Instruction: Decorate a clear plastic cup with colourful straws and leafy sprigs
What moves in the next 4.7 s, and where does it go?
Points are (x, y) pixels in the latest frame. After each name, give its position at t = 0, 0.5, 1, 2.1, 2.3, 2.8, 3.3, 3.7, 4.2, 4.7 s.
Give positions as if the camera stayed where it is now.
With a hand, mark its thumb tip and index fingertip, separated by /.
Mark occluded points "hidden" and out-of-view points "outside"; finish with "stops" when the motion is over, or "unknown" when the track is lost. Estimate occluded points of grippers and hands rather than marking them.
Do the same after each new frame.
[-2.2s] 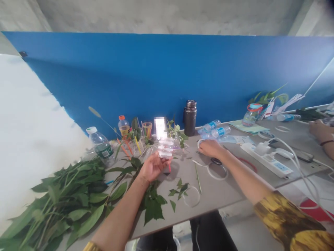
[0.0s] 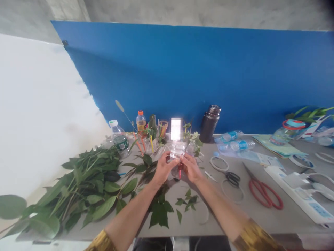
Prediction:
left hand: (178, 159)/(176, 154) (176, 158)/(176, 153) (175, 156)/(178, 154) (175, 155)/(177, 152) (174, 154)/(176, 152) (175, 155)/(174, 151) (169, 152)/(170, 151) stops
right hand: (180, 157)/(177, 158) (180, 157)/(176, 157) (181, 156)/(177, 156) (175, 157)/(176, 155) (173, 158)/(175, 155) (178, 156)/(174, 155) (177, 159)/(173, 153) stops

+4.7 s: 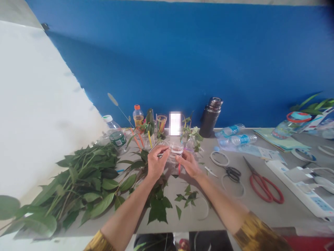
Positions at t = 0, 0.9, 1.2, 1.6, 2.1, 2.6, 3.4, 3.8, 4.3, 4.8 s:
clear ribbed plastic cup: (176, 147) (176, 149) (176, 149) (176, 149) (176, 148) (177, 149) (176, 153) (176, 149) (177, 151) (174, 153)
white tape backing strip: hidden hidden hidden hidden hidden hidden (169, 148) (167, 146) (166, 149) (168, 157)
left hand: (169, 150)/(170, 148) (168, 150)/(171, 149) (169, 150)/(171, 150) (168, 150)/(171, 149) (167, 149)/(170, 150) (167, 151)/(170, 149) (164, 148)/(164, 150) (163, 147)/(163, 148) (162, 151)/(161, 150) (166, 160)/(165, 160)
right hand: (175, 157)/(171, 150) (174, 157)/(171, 151) (175, 157)/(171, 150) (174, 158)/(171, 152) (175, 157)/(171, 151) (174, 157)/(174, 154) (178, 156)/(174, 149) (182, 149)/(176, 148) (178, 154)/(174, 151) (178, 156)/(172, 153)

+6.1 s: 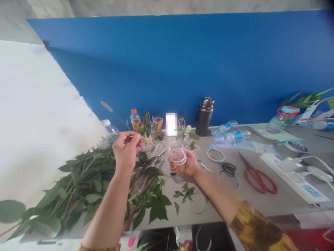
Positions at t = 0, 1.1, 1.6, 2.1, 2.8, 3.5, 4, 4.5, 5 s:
clear ribbed plastic cup: (177, 153) (180, 164) (182, 162) (170, 152) (167, 150) (169, 146) stops
white tape backing strip: (150, 142) (165, 138) (165, 203) (183, 222) (183, 222) (183, 222) (183, 222) (183, 222) hidden
left hand: (140, 135)/(136, 135) (160, 137)/(159, 138) (144, 191)/(148, 177) (160, 144)/(159, 135) (165, 155)/(166, 141) (167, 152)/(168, 141) (168, 151)/(166, 154) (167, 152)/(166, 156) (166, 153)/(166, 156)
right hand: (182, 149)/(171, 153) (181, 154)/(173, 168) (181, 151)/(173, 165) (176, 157)/(171, 149) (177, 148)/(170, 147) (169, 156)/(173, 144) (168, 155)/(173, 145) (167, 156)/(175, 148) (167, 157)/(175, 149)

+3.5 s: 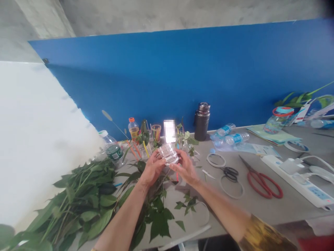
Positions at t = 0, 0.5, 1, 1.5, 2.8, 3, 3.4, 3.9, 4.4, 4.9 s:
left hand: (166, 160)/(167, 149) (167, 159)/(165, 162) (167, 161)/(166, 165) (166, 161)/(165, 165) (167, 161)/(167, 164) (166, 162)/(167, 163) (165, 163)/(165, 165) (160, 161)/(159, 160) (155, 162)/(156, 159) (151, 163)/(155, 159)
right hand: (169, 165)/(172, 152) (168, 163)/(173, 153) (167, 165)/(175, 155) (167, 166)/(174, 157) (169, 163)/(178, 155) (170, 162)/(178, 155) (168, 165)/(176, 156) (173, 160)/(170, 155) (178, 158)/(173, 154) (178, 160)/(172, 154)

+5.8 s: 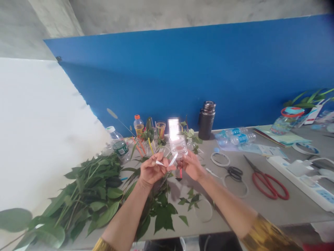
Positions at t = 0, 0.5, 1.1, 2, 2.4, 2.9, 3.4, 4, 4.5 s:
clear ribbed plastic cup: (178, 147) (185, 147) (179, 146) (168, 148) (171, 150) (177, 146) stops
white tape backing strip: (167, 165) (159, 181) hidden hidden hidden hidden hidden hidden hidden
left hand: (156, 163)/(156, 164) (147, 178)/(148, 177) (177, 163)/(172, 166) (170, 155)/(171, 146) (171, 158)/(174, 150) (171, 154)/(169, 155) stops
right hand: (182, 156)/(177, 150) (192, 146)/(179, 152) (178, 158)/(178, 150) (177, 159)/(174, 151) (177, 159)/(171, 156) (178, 156)/(177, 149) (176, 158)/(179, 150) stops

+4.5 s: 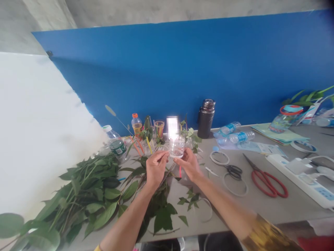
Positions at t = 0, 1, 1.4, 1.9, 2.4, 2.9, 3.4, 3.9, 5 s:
clear ribbed plastic cup: (176, 147) (175, 148) (175, 146) (176, 148) (180, 145) (183, 143) (183, 146) (175, 148) (161, 144)
white tape backing strip: hidden hidden hidden (172, 159) (168, 157) (168, 152) (167, 150) hidden (180, 182)
left hand: (169, 154)/(170, 153) (167, 156)/(167, 156) (167, 153)/(166, 156) (173, 158)/(172, 160) (161, 159)/(160, 161) (161, 153)/(158, 153) (165, 158)/(164, 157) (178, 158)/(178, 151) (159, 149)/(164, 146)
right hand: (173, 159)/(178, 152) (173, 159)/(176, 152) (180, 155)/(176, 152) (182, 153)/(176, 151) (190, 141)/(180, 151) (194, 141)/(181, 148) (196, 144)/(180, 149) (182, 156)/(176, 150) (171, 177)/(168, 178)

